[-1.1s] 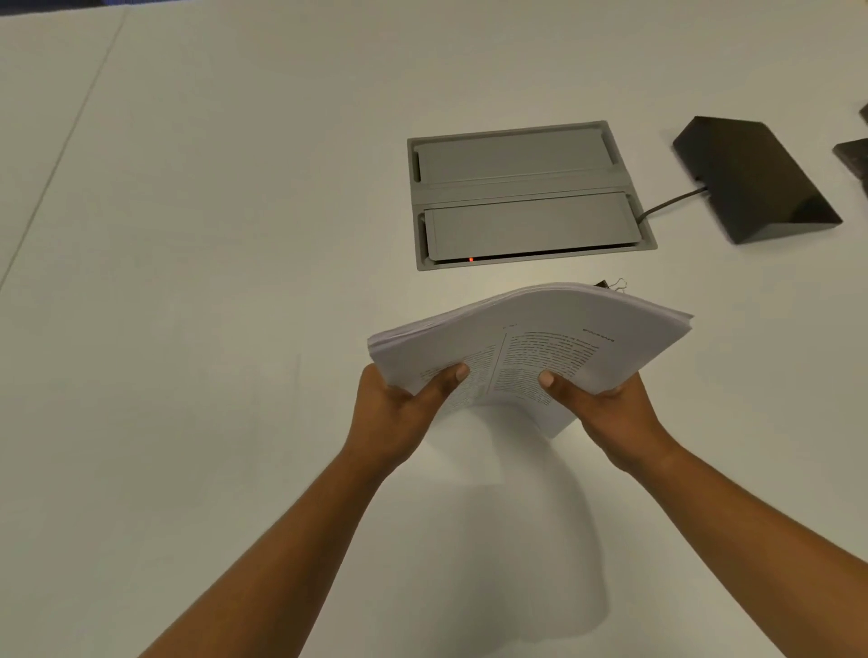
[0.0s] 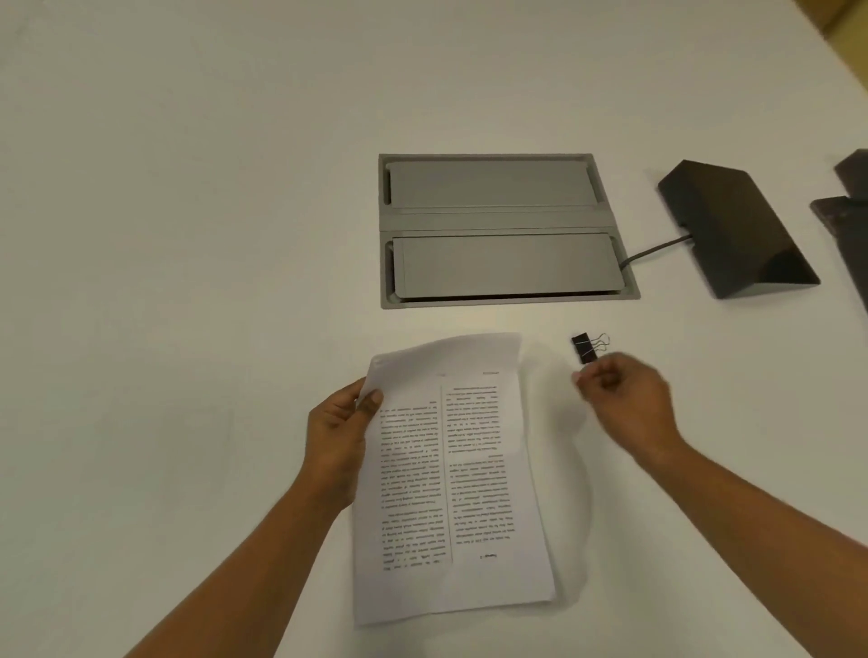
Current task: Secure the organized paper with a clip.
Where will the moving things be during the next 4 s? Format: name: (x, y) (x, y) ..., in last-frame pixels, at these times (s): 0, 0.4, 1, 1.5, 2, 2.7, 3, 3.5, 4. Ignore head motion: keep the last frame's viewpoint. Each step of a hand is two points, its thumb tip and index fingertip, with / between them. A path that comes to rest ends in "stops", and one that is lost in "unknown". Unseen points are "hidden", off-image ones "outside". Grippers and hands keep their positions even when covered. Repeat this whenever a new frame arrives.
stack of printed paper: (448, 475) (450, 487) (446, 492) (443, 498) (441, 497) (447, 468) (450, 451) (448, 464) (428, 440)
black binder clip: (586, 347) (581, 349) (447, 353) (406, 368) (405, 371) (376, 344) (377, 334) (368, 348) (366, 332)
left hand: (381, 395)/(392, 380) (381, 406)/(389, 390) (379, 410)/(386, 393) (378, 409)/(388, 391) (379, 410)/(387, 390) (370, 396)/(372, 383) (377, 384)/(375, 373) (360, 433)/(358, 415) (396, 476)/(357, 422)
right hand: (575, 379)/(581, 380) (589, 342)/(596, 348) (464, 359)/(455, 324) (419, 371)/(420, 347) (411, 399)/(390, 328) (507, 411)/(495, 420) (501, 398)/(495, 395) (514, 418)/(503, 418) (468, 473)/(495, 404)

